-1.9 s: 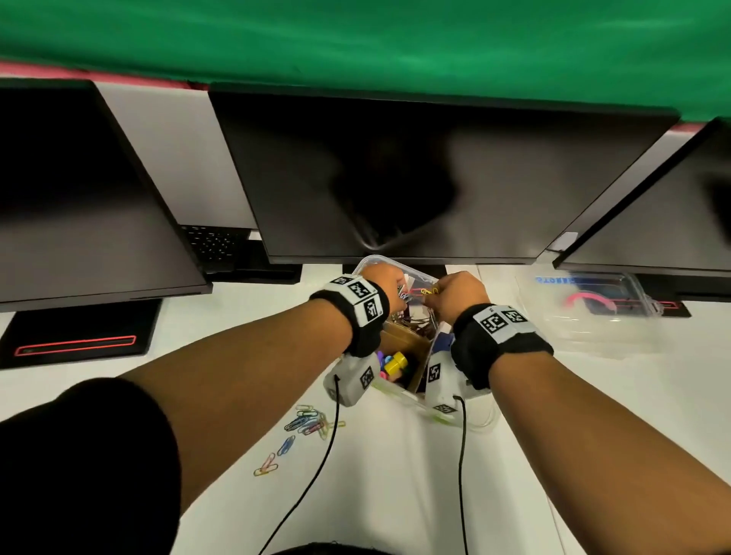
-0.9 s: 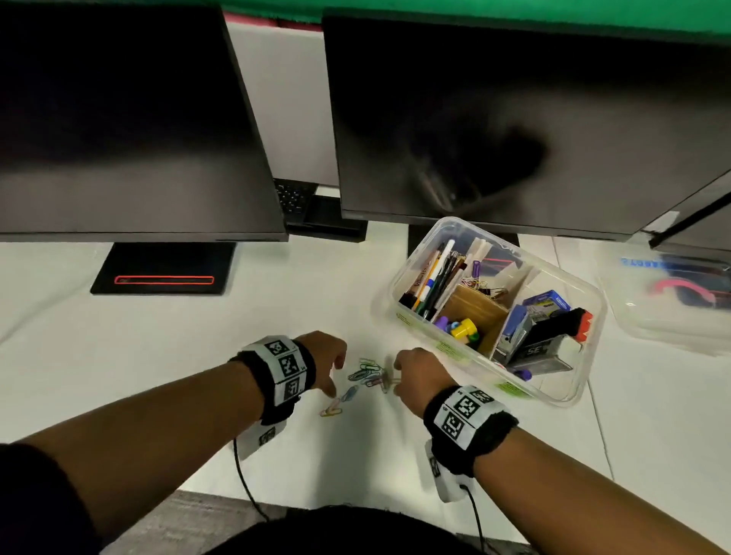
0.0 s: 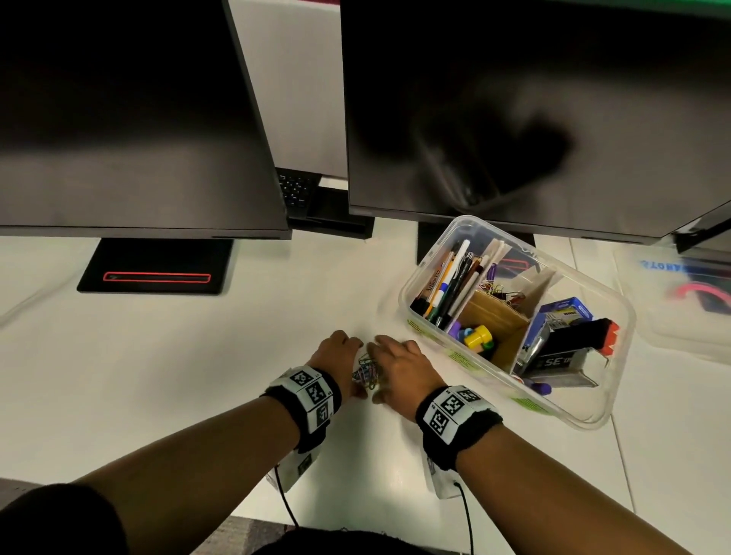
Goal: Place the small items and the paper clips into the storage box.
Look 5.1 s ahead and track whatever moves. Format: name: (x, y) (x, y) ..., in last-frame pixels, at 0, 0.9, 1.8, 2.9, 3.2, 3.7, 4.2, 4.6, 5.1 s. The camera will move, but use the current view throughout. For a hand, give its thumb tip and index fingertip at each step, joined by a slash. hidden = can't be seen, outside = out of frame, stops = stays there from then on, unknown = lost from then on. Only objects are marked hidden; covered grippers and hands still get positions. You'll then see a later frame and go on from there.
bunch of colored paper clips: (364, 372) (374, 372) (519, 265) hidden hidden hidden hidden hidden hidden
left hand: (369, 393)/(362, 345) (372, 371)/(368, 368) (514, 267)/(516, 258) (356, 385)/(362, 361) (371, 373)/(368, 369) (372, 393)/(366, 370) (362, 382)/(361, 378) (364, 383)/(365, 379) (368, 388)/(360, 386)
right hand: (372, 396)/(369, 340) (376, 374)/(379, 370) (529, 270)/(526, 266) (401, 402)/(396, 386) (380, 387)/(379, 376) (383, 377)/(381, 375) (391, 380)/(390, 380) (391, 385)/(384, 376) (391, 395)/(389, 393)

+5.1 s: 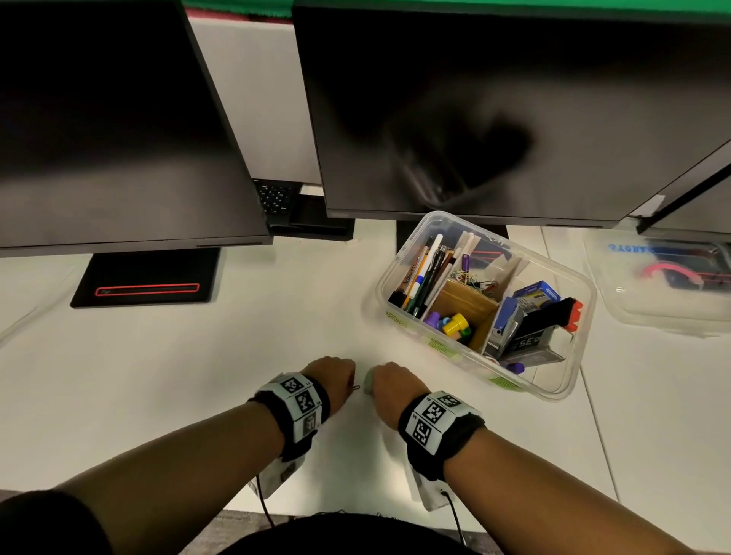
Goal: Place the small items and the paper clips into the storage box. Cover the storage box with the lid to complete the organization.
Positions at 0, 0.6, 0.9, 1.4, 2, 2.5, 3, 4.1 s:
clear plastic storage box: (485, 304) (485, 304) (485, 304) (491, 289) (485, 296) (483, 299) (501, 300) (491, 306)
small bunch of paper clips: (358, 388) (479, 262) hidden hidden hidden hidden hidden hidden
left hand: (354, 380)/(347, 379) (462, 254)/(466, 257) (479, 256)/(476, 251) (389, 248)/(393, 252) (349, 252)/(361, 232) (343, 264)/(351, 260) (462, 253)/(470, 250) (388, 281)/(403, 235)
right hand: (376, 385)/(375, 384) (498, 261)/(499, 260) (493, 261)/(498, 256) (427, 304)/(433, 308) (414, 330)/(406, 327) (414, 330)/(409, 324) (417, 328)/(411, 314) (616, 325)/(619, 306)

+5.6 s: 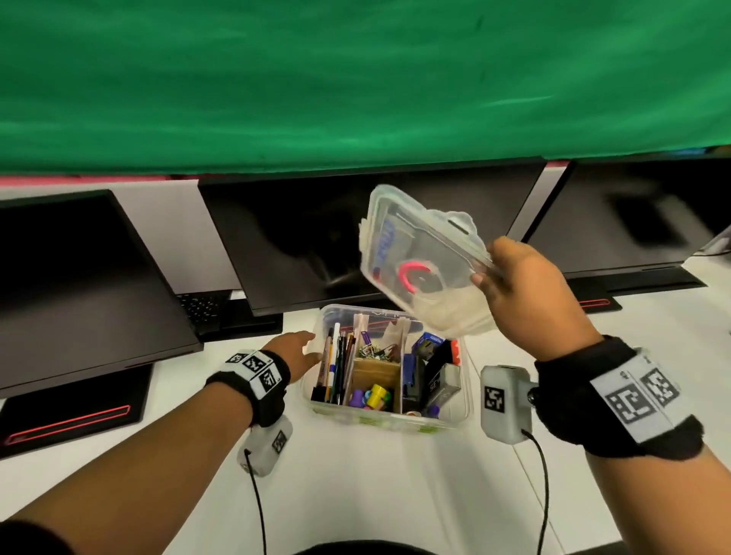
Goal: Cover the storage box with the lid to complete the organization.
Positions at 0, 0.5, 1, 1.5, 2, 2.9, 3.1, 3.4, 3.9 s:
clear plastic storage box: (386, 370) (382, 379) (382, 379) (382, 379) (382, 379) (379, 371) (378, 371) (382, 370) (364, 378)
clear lid with pink handle: (425, 263) (397, 262) (383, 337) (385, 360) (387, 360) (378, 362) (377, 362) (380, 361) (364, 369)
left hand: (321, 350)/(311, 330) (322, 302)/(314, 300) (314, 328)/(304, 318) (312, 345)/(297, 332) (314, 347)/(298, 328) (380, 420)/(368, 363) (376, 422)/(372, 360) (379, 420)/(371, 363) (377, 430)/(362, 375)
right hand: (476, 271)/(484, 271) (471, 282)/(465, 281) (468, 335)/(472, 337) (471, 367)/(474, 378) (469, 368)/(486, 371) (387, 343)/(393, 307) (379, 351)/(379, 306) (379, 350)/(375, 304) (367, 359)/(356, 308)

